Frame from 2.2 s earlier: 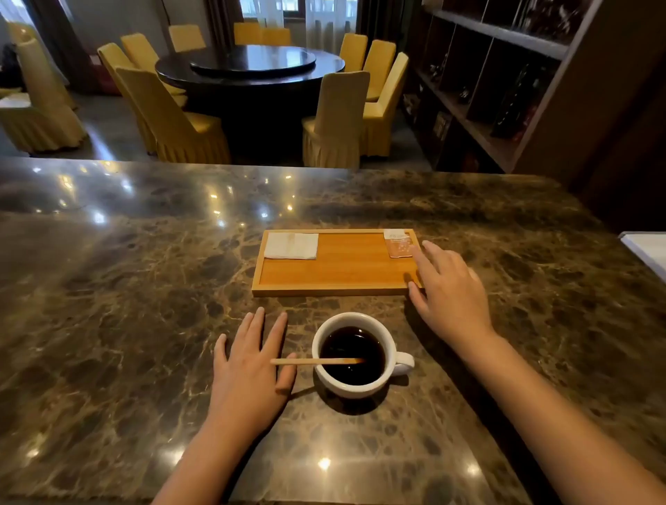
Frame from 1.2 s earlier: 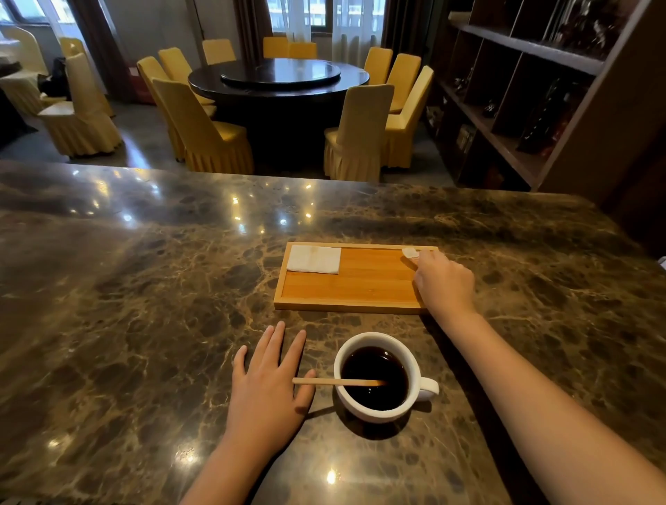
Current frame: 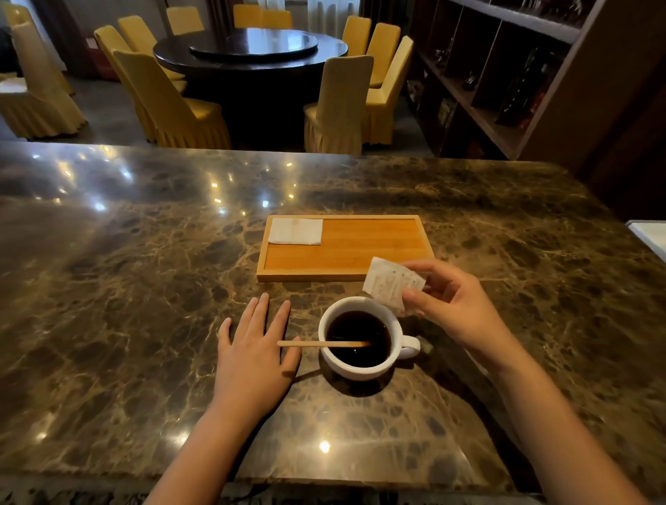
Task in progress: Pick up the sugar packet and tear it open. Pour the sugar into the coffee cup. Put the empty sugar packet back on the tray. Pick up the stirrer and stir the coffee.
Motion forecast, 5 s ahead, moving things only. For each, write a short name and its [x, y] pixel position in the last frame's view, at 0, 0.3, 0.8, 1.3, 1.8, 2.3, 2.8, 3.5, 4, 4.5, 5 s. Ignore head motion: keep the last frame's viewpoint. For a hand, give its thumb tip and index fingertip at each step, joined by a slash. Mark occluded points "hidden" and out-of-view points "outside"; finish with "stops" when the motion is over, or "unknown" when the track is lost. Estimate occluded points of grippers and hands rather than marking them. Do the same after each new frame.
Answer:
white and brown sugar packet: [393, 283] [381, 295] [383, 295] [407, 260] [447, 203] [408, 217] [400, 222] [398, 221] [402, 230] stops
wooden stirrer stick: [324, 344] [324, 344] [324, 344] [324, 344] [324, 344] [324, 344] [324, 344] [324, 344] [315, 344] [361, 332] [406, 319]
right hand: [399, 291]/[394, 268] [390, 297]/[378, 272] [394, 298]/[382, 270] [414, 268]/[412, 253] [447, 219]/[452, 218] [415, 230]/[419, 233] [405, 236]/[406, 232] [400, 238]/[395, 224] [296, 372]/[294, 337] [339, 310]/[335, 305] [415, 309]/[413, 306]

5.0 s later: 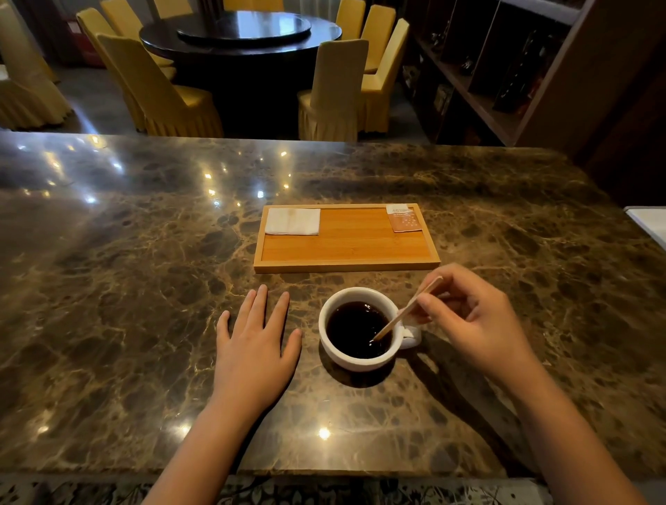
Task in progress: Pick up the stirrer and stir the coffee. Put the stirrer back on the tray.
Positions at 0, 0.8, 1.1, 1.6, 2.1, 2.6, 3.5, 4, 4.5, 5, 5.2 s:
wooden stirrer stick: [407, 309] [409, 309] [383, 321] [408, 302] [381, 310] [407, 300] [405, 304] [411, 306] [432, 253] [320, 190] [309, 203]
right hand: [416, 298]/[415, 296] [420, 301]/[414, 301] [399, 311]/[393, 310] [422, 298]/[414, 300] [394, 301]/[389, 298] [419, 294]/[412, 295] [416, 296]/[411, 298] [436, 283]/[432, 287] [468, 227]/[464, 227] [333, 189]/[325, 178] [298, 221]/[293, 217]

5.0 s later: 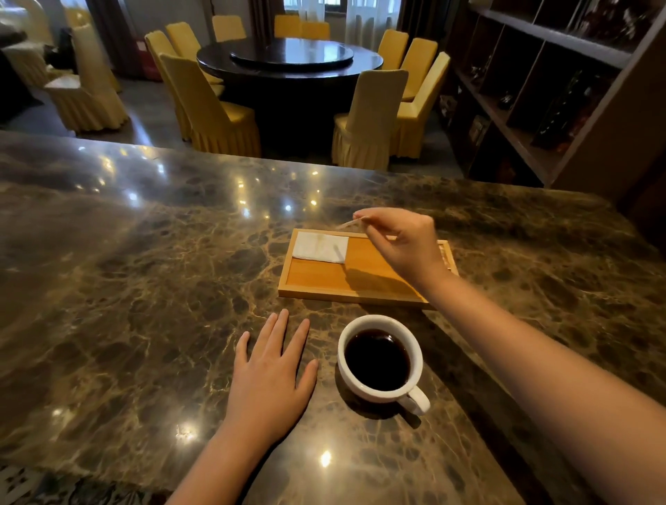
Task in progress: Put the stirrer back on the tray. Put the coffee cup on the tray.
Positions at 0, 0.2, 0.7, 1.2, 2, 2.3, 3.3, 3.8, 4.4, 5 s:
wooden stirrer stick: [351, 223] [339, 234] [315, 257] [316, 267] stops
white coffee cup: [380, 358] [380, 358] [380, 358] [380, 358] [380, 358] [380, 372] [394, 327] [393, 248] stops
right hand: [364, 223]/[358, 212] [326, 251]/[322, 246] [314, 284]/[315, 277] [329, 281]/[320, 266] [405, 401]/[407, 330] [419, 380]/[416, 367] [437, 326]/[437, 349] [426, 245]/[419, 257] [418, 246]/[415, 259] [421, 244]/[415, 249]

